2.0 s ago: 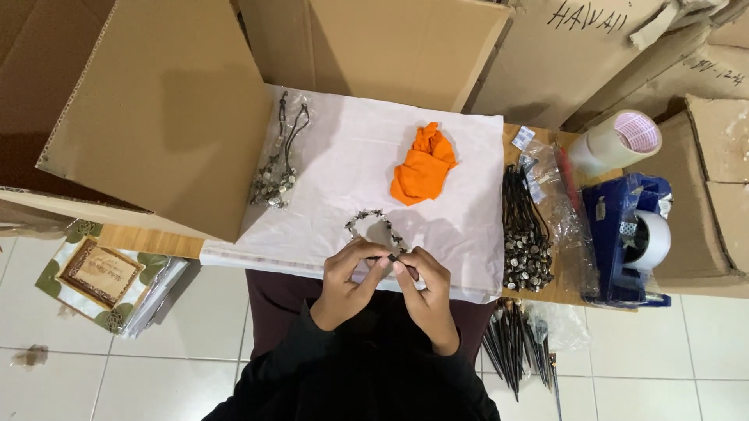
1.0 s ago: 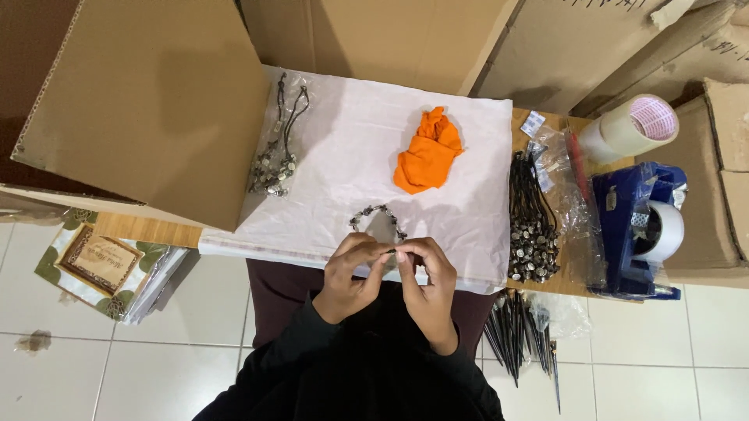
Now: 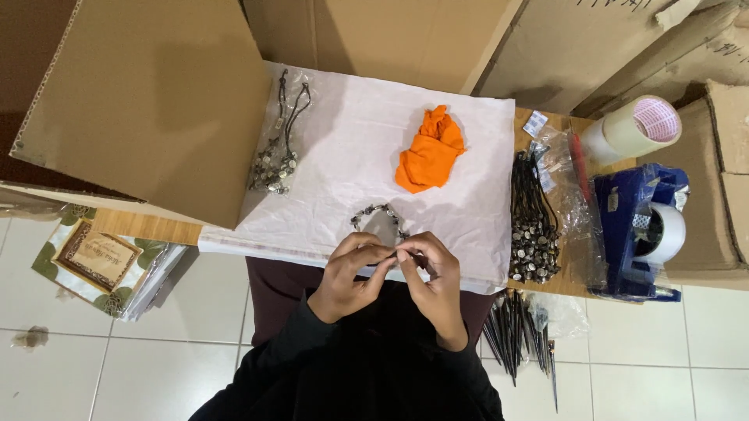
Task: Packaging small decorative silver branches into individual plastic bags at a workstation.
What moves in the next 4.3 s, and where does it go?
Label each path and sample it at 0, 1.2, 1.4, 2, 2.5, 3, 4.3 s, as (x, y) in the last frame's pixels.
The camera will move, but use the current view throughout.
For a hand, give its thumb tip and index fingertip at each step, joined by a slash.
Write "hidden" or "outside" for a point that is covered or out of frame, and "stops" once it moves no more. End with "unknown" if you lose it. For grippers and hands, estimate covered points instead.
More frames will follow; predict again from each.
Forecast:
left hand: (392, 256)/(388, 252) (399, 252)/(400, 239) (407, 253)/(413, 245) (402, 258)/(415, 253) (401, 254)/(405, 251) (400, 258)/(403, 257) (377, 264)/(376, 265)
right hand: (401, 247)/(395, 249) (411, 241)/(405, 251) (415, 242)/(407, 250) (406, 248)/(403, 255) (412, 244)/(404, 254) (410, 243)/(406, 256) (380, 264)/(375, 259)

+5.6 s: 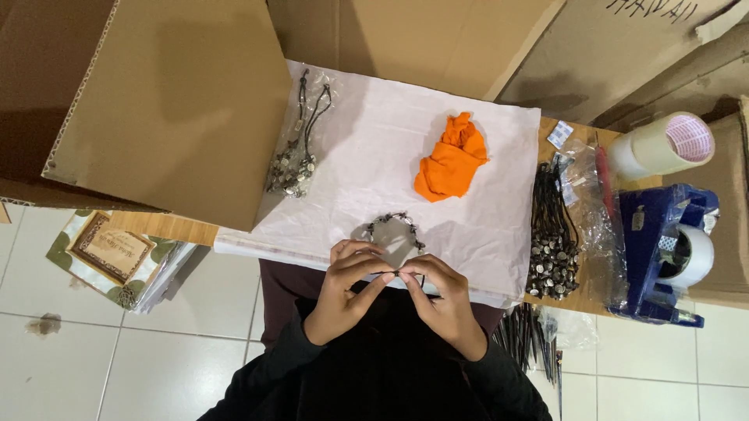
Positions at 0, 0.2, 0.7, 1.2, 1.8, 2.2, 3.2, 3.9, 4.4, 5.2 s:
black cord necklace with silver beads: (396, 240) (395, 240) (394, 239) (393, 240) (405, 241) (405, 243) (310, 275) (307, 283) (317, 276) (378, 250)
narrow clear plastic bag: hidden hidden hidden hidden (594, 199) (615, 210) (305, 312) (246, 289) (258, 319) (364, 313)
left hand: (393, 277)/(396, 268) (390, 272)/(395, 267) (397, 270)/(394, 266) (397, 270)/(393, 263) (376, 258)/(389, 250) (385, 265)/(384, 254) (272, 262)/(291, 267) (200, 274)/(223, 272) (205, 271)/(219, 279) (338, 265)/(355, 241)
right hand: (403, 274)/(400, 271) (401, 271)/(399, 271) (407, 269)/(403, 278) (409, 276)/(408, 266) (592, 228)/(606, 233) (628, 255)/(625, 244) (321, 303)/(328, 252) (353, 291)/(349, 288) (373, 276)/(380, 275) (376, 272)/(379, 247)

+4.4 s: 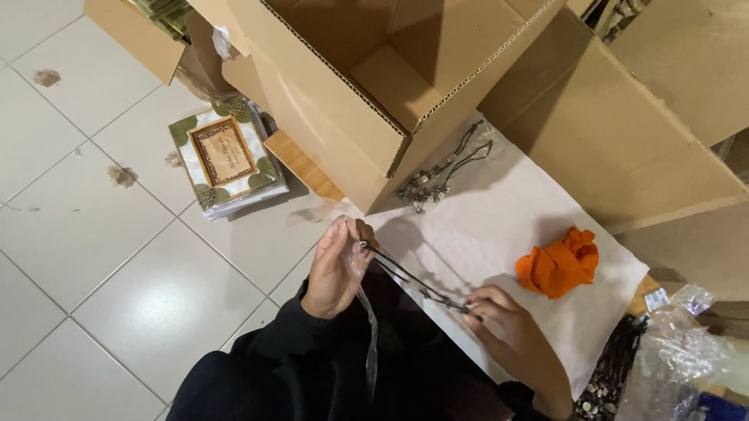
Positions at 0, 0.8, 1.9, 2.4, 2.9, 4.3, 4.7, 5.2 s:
black cord necklace with silver beads: (424, 288) (481, 298) (532, 291) (540, 295) (557, 306) (623, 367) (661, 379) (687, 388)
narrow clear plastic bag: (363, 292) (439, 344) (513, 316) (514, 300) (542, 341) (499, 320) (526, 332) (536, 382)
left hand: (346, 225)/(352, 239) (485, 296)/(507, 285) (540, 226)/(550, 233) (536, 205)/(544, 214) (594, 254)/(596, 267) (564, 265)/(586, 271) (582, 288)/(593, 273) (600, 301)/(625, 306)
right hand: (466, 317)/(462, 319) (443, 312)/(457, 292) (510, 319)/(489, 315) (517, 336)/(498, 352) (514, 335)/(510, 312) (590, 353)/(582, 345) (666, 379)/(648, 366) (687, 382)/(668, 371)

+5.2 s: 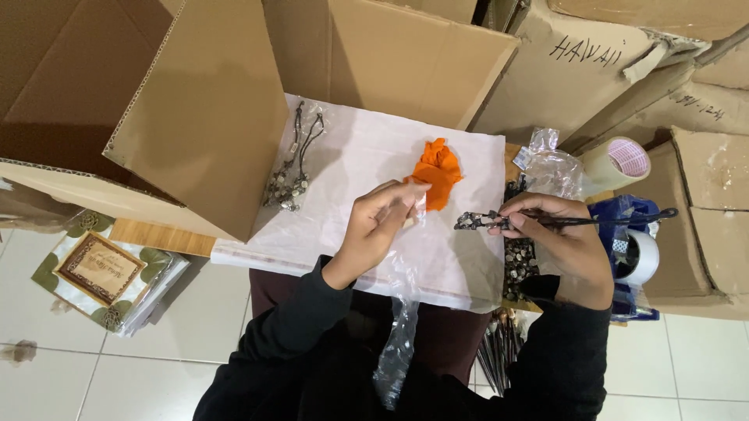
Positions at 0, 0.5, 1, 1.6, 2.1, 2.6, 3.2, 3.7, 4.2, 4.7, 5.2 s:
black cord necklace with silver beads: (515, 220) (520, 220) (533, 203) (508, 173) (510, 170) (512, 176) (510, 188) (510, 192) (504, 194) (489, 178) (484, 178)
narrow clear plastic bag: (401, 292) (403, 299) (427, 255) (409, 234) (407, 246) (416, 256) (401, 274) (398, 276) (395, 274) (400, 250) (407, 247)
left hand: (411, 198)/(428, 191) (432, 223)/(442, 231) (429, 195)/(434, 190) (432, 185)/(438, 181) (440, 200)/(440, 200) (448, 200)/(445, 200) (453, 236)/(457, 229) (458, 248)/(452, 243) (463, 234)/(460, 226) (458, 212)/(469, 198) (463, 204)/(458, 194)
right hand: (512, 216)/(500, 216) (514, 216)/(502, 215) (535, 199)/(521, 196) (497, 165)/(488, 160) (508, 165)/(500, 159) (508, 170)/(499, 165) (493, 186)/(478, 192) (486, 205)/(478, 203) (482, 205)/(475, 207) (480, 185)/(471, 181) (472, 191)/(462, 189)

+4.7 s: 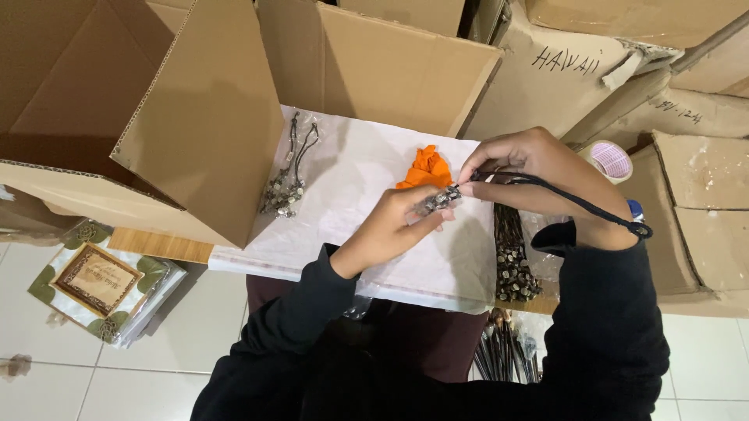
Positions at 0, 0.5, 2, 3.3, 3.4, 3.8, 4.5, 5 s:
black cord necklace with silver beads: (474, 184) (469, 183) (455, 158) (450, 164) (447, 168) (446, 167) (461, 160) (463, 166)
narrow clear plastic bag: (392, 255) (399, 252) (381, 250) (392, 238) (395, 239) (403, 235) (406, 228) (419, 235)
left hand: (446, 216)/(456, 203) (451, 209)/(446, 199) (448, 183)/(452, 168) (459, 189)/(455, 175) (459, 188)/(465, 159) (458, 195)/(458, 178) (460, 187)/(458, 181) (471, 192)/(467, 169)
right hand: (465, 190)/(457, 186) (457, 196)/(448, 193) (450, 157)/(451, 158) (466, 152)/(448, 148) (486, 158)/(441, 155) (447, 162)/(448, 156) (484, 148)/(476, 140) (475, 163)/(472, 158)

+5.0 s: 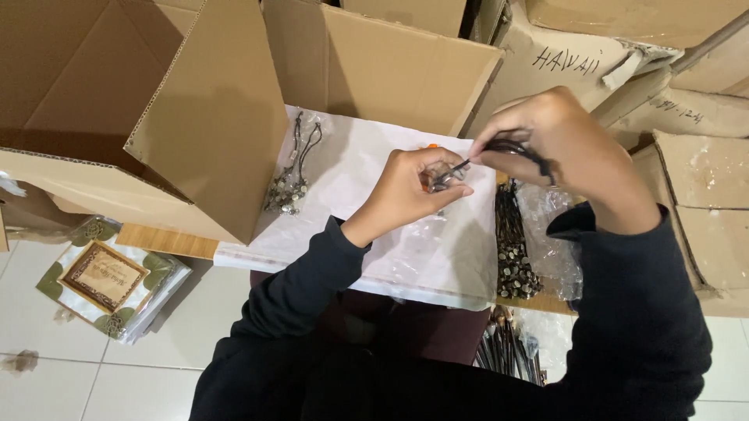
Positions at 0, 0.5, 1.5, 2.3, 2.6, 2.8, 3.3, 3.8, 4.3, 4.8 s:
black cord necklace with silver beads: (462, 166) (456, 168) (456, 155) (471, 158) (448, 173) (444, 170) (443, 162) (432, 163) (418, 174) (420, 172)
narrow clear plastic bag: (419, 234) (415, 232) (405, 221) (410, 208) (407, 218) (398, 225) (403, 227) (396, 224) (394, 226) (399, 222)
left hand: (470, 192)/(466, 169) (465, 190)/(453, 148) (432, 216)/(429, 178) (431, 206)/(426, 195) (440, 221)/(442, 179) (446, 189)/(455, 174) (445, 182)/(455, 174) (436, 172)/(445, 173) (431, 166)/(438, 178) (424, 160)/(444, 165)
right hand: (474, 163)/(471, 157) (453, 172)/(456, 172) (463, 153)/(466, 150) (484, 161)/(485, 160) (450, 168)/(448, 171) (462, 155)/(448, 163) (456, 149)/(448, 140) (451, 131)/(458, 123) (441, 152)/(442, 143) (446, 135)/(446, 125)

